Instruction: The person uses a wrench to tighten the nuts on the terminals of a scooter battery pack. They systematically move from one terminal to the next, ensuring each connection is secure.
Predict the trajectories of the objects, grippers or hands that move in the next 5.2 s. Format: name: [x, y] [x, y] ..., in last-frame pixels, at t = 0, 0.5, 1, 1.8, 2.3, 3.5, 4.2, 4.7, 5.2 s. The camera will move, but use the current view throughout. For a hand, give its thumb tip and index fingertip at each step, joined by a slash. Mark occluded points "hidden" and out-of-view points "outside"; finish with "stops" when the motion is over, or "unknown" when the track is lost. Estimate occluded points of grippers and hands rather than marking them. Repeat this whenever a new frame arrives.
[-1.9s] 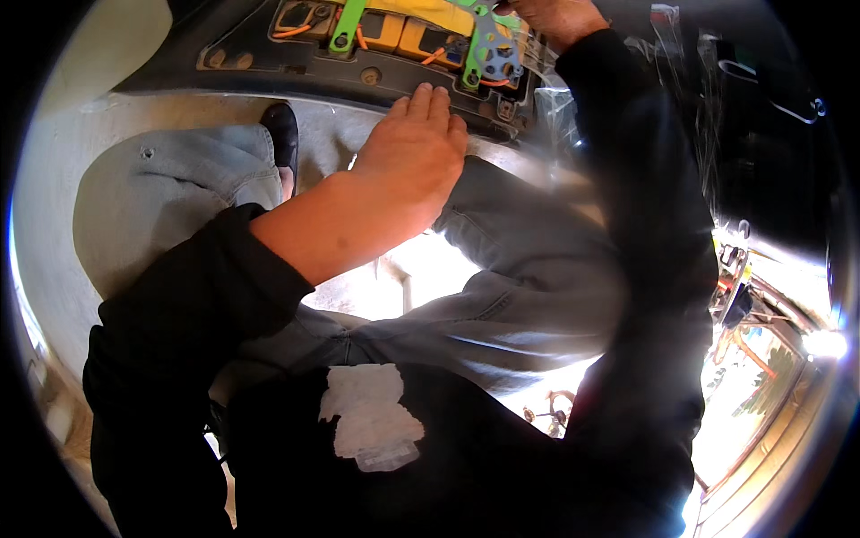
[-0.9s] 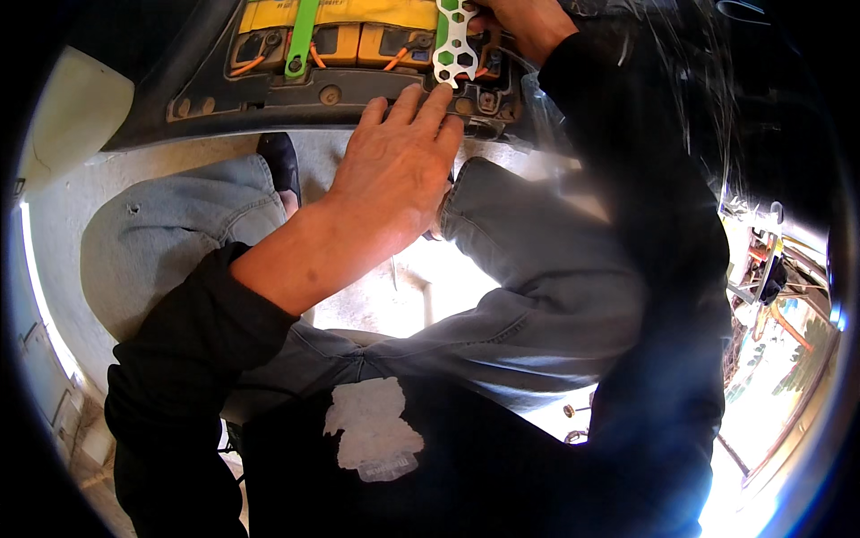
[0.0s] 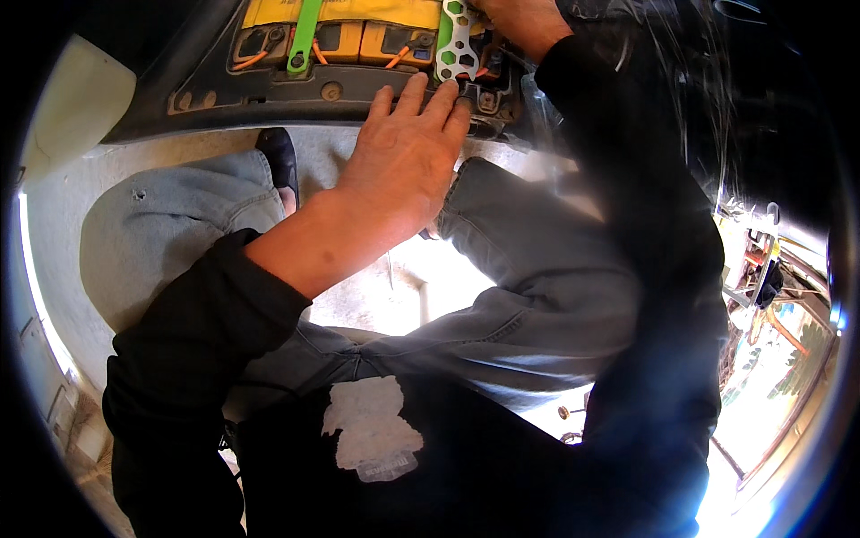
flat metal multi-hole wrench: [458, 30] [456, 36] [447, 36] [437, 58] [431, 54] [458, 35] [473, 44] [469, 40] [474, 45]
left hand: [438, 161]/[461, 101] [434, 159]/[459, 100] [433, 163]/[455, 102] [430, 171]/[451, 119] [431, 171]/[448, 120] [432, 169]/[451, 119] [445, 165]/[459, 118] [453, 160]/[463, 101] [443, 145]/[459, 101]
right hand: outside [435, 1]/outside [430, 4]/[465, 3] [363, 30]/[381, 7] [373, 27]/[386, 4] outside [452, 1]/outside outside [473, 15]/[508, 18]

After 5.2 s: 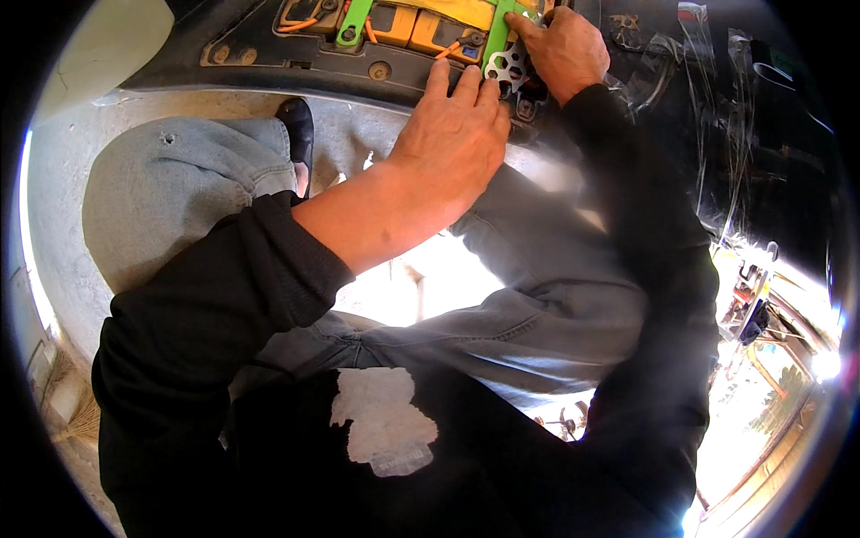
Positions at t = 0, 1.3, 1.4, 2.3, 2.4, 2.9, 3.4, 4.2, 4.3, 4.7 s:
flat metal multi-hole wrench: [515, 52] [496, 46] [489, 53] [489, 42] [488, 42] [505, 45] [505, 47] [498, 47] [493, 51] [478, 60]
left hand: [475, 143]/[496, 104] [465, 169]/[490, 105] [464, 177]/[488, 109] [469, 168]/[491, 114] [466, 168]/[488, 115] [471, 164]/[493, 111] [472, 153]/[497, 105] [467, 158]/[495, 102] [469, 163]/[495, 107] [469, 167]/[492, 111]
right hand: [519, 23]/[551, 32] [469, 4]/[497, 2] [452, 8]/[479, 0] outside [465, 0]/outside outside [490, 7]/[525, 7] [477, 2]/[508, 2] outside [422, 24]/[432, 5]

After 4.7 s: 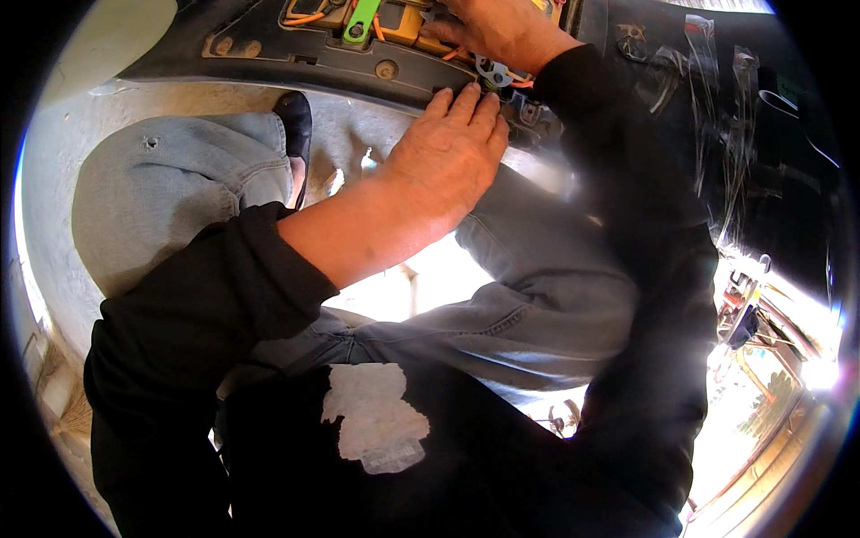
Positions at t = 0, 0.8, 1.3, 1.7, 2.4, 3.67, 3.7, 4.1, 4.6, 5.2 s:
flat metal multi-hole wrench: [484, 62] [471, 59] [485, 59] [494, 43] [515, 52] [484, 63] [484, 65] [490, 58] [485, 64] [494, 55]
right hand: [430, 23]/[441, 4] [418, 22]/[423, 5] [435, 18]/[447, 5] outside [505, 9]/[540, 9] [435, 17]/outside [425, 22]/[442, 2] [438, 18]/outside [433, 18]/[445, 6] outside

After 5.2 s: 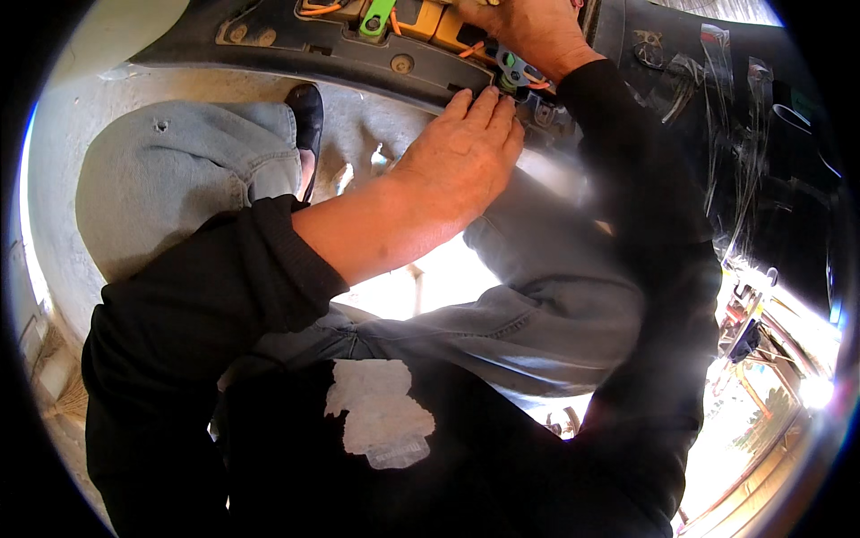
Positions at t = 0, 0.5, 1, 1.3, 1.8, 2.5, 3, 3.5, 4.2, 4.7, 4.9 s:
flat metal multi-hole wrench: [505, 55] [522, 47] [528, 55] [527, 53] [523, 51] [497, 63] [495, 65] [494, 77] [472, 41] [455, 16] [490, 53]
right hand: outside [508, 1]/outside [521, 9]/[549, 8] [514, 6]/[543, 10] [509, 7]/[542, 12] [441, 20]/[458, 0] [445, 20]/outside [436, 31]/[446, 11] [442, 27]/[441, 3] [449, 22]/outside [450, 18]/outside

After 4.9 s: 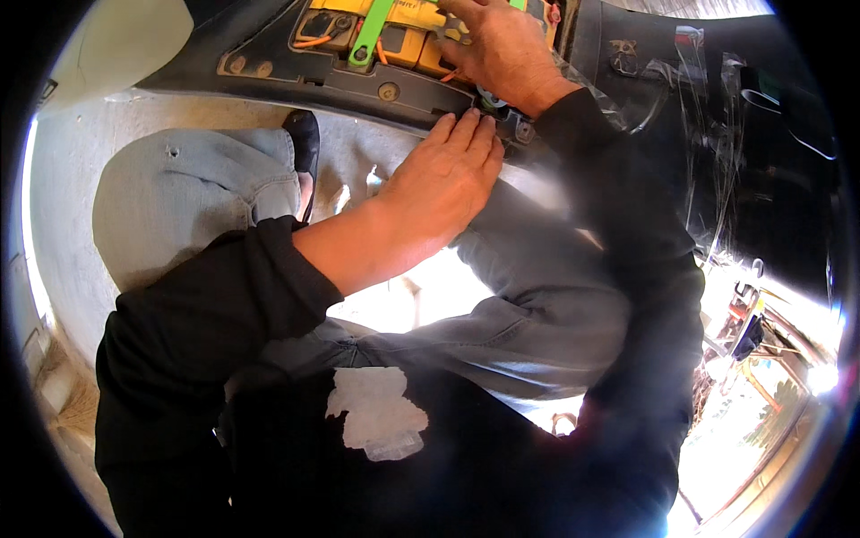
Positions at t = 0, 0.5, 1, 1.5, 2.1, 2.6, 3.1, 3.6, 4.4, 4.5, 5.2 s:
flat metal multi-hole wrench: [476, 74] [498, 55] [519, 66] [515, 70] [511, 70] [510, 68] [486, 88] [482, 82] [485, 85] [485, 85] [510, 65]
right hand: [437, 42]/[445, 16] [479, 22]/outside [512, 34]/[531, 19] [505, 36]/[531, 27] [501, 36]/[529, 29] [499, 32]/[525, 27] [437, 40]/[442, 23] [444, 42]/[441, 11] [446, 40]/[445, 10] [443, 40]/[440, 9] [496, 24]/[522, 8]

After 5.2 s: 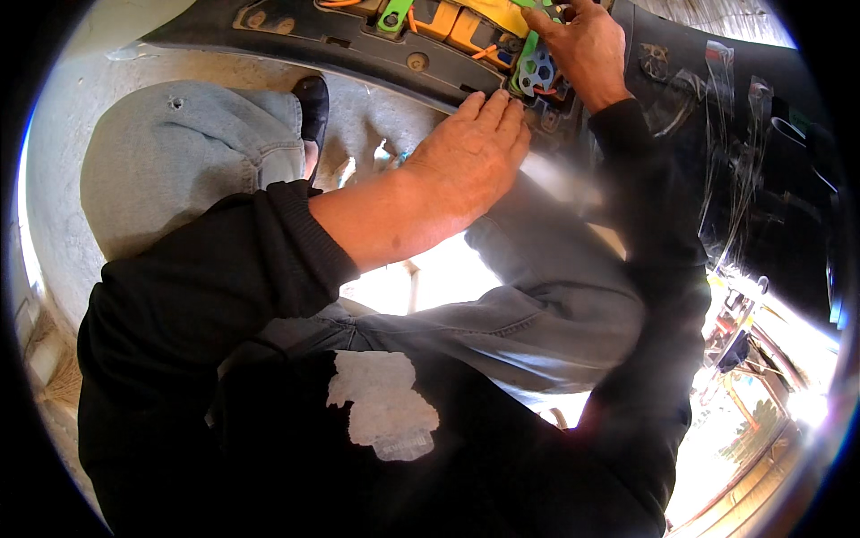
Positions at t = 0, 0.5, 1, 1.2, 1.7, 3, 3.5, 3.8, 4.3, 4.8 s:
flat metal multi-hole wrench: [540, 54] [545, 62] [541, 58] [543, 58] [535, 55] [547, 57] [550, 61] [547, 63] [551, 65] [558, 65]
left hand: [480, 181]/[518, 118] [478, 183]/[518, 118] [487, 172]/[519, 118] [487, 171]/[518, 120] [481, 180]/[520, 118] [481, 182]/[519, 119] [486, 173]/[519, 120] [483, 175]/[518, 119] [485, 177]/[520, 120] [490, 167]/[524, 119]
right hand: [531, 11]/outside [545, 22]/[573, 17] [529, 19]/[555, 16] [534, 21]/[559, 17] [518, 13]/[543, 0] [545, 22]/[570, 25] [547, 28]/[576, 34] [539, 28]/[570, 28] [543, 32]/[569, 45] [545, 34]/[580, 48]

